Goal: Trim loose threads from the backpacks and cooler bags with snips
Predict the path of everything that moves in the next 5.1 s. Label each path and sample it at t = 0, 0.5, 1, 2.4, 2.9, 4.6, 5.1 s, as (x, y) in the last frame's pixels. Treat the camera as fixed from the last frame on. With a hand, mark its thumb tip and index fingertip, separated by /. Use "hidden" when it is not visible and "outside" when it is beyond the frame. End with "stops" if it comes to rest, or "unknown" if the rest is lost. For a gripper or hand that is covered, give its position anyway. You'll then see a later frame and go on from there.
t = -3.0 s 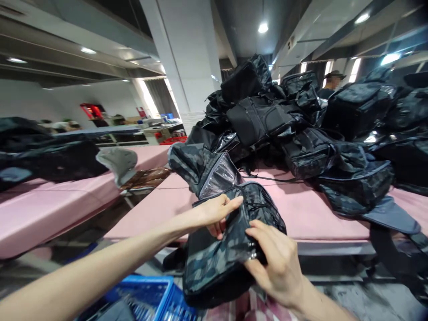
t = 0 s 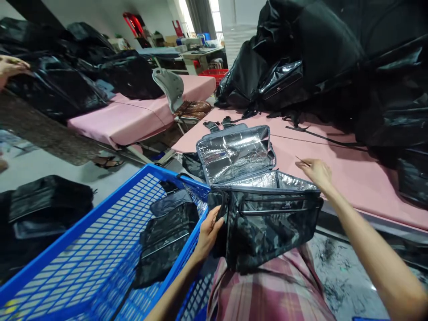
camouflage cooler bag with silver lining: (257, 205) (267, 189) (309, 183) (297, 187) stops
small black thread snips: (302, 161) (344, 182) (363, 239) (308, 235) (302, 235) (297, 227) (297, 238)
left hand: (222, 219)/(222, 207) (214, 201)/(214, 190) (240, 192)/(244, 184) unknown
right hand: (296, 169)/(299, 171) (336, 183)/(336, 183) (355, 236)/(352, 235) (307, 238)/(310, 235) (302, 235)/(302, 235) (292, 229)/(293, 230) (297, 240)/(296, 239)

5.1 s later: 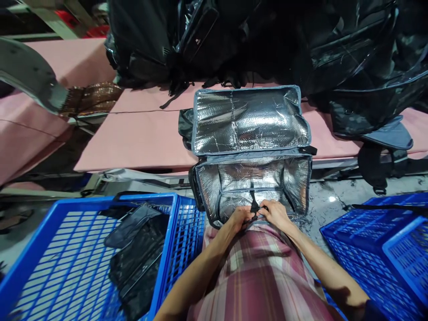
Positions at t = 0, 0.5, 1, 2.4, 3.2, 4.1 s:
camouflage cooler bag with silver lining: (251, 157) (253, 161) stops
small black thread snips: (262, 209) (279, 197) (270, 152) (261, 153) (258, 151) (259, 149)
right hand: (262, 210)/(262, 209) (277, 199)/(277, 195) (271, 155)/(268, 157) (268, 158)/(259, 158) (266, 154)/(259, 154) (267, 149)/(263, 148)

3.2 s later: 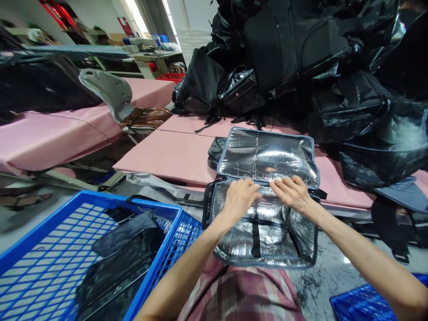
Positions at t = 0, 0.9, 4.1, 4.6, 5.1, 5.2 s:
small black thread snips: (271, 184) (272, 182) (283, 185) (288, 185) (294, 185) (292, 186)
left hand: (259, 196)/(261, 190) (263, 188)/(259, 190) (261, 182)/(260, 188) (277, 196)/(274, 191) (281, 190)/(281, 195) (280, 193)/(280, 196)
right hand: (277, 188)/(270, 187) (279, 183)/(275, 182) (292, 185)/(287, 185) (297, 186)/(291, 184) (303, 188)/(297, 185) (300, 190)/(293, 187)

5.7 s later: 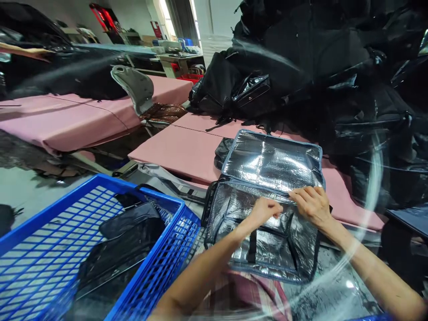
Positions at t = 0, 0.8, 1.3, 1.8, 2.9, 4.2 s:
small black thread snips: (289, 195) (262, 187) (259, 187) (259, 189) stops
left hand: (282, 209)/(280, 217) (240, 193)/(247, 192) (248, 188)/(250, 186) (248, 183)/(248, 190) (246, 186)/(249, 189) (251, 184)/(251, 189)
right hand: (297, 196)/(291, 194) (264, 188)/(264, 186) (263, 188)/(263, 188) (263, 190)/(262, 190) stops

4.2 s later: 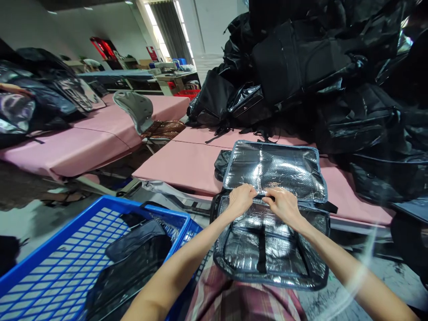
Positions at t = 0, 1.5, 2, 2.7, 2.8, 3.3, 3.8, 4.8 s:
small black thread snips: (263, 196) (289, 224) (299, 212) (297, 211) (294, 211) (286, 208) (294, 208) (290, 206)
right hand: (265, 198)/(266, 200) (299, 220)/(291, 215) (302, 212)/(304, 204) (300, 212)/(299, 213) (297, 211)/(298, 213) (289, 209)/(290, 210) (297, 209)/(297, 209) (292, 206)/(292, 209)

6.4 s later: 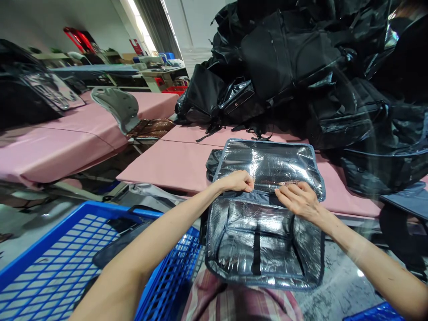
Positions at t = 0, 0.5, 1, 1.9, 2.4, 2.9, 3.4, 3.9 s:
small black thread snips: (274, 193) (272, 190) (274, 190) (279, 191) (280, 191) (282, 192) (265, 190) (249, 189)
left hand: (249, 191)/(250, 193) (248, 191)/(250, 193) (249, 190)/(249, 193) (249, 190)/(250, 192) (249, 190)/(250, 192) (249, 190)/(250, 192) (232, 188)/(235, 191) (233, 187)/(233, 191)

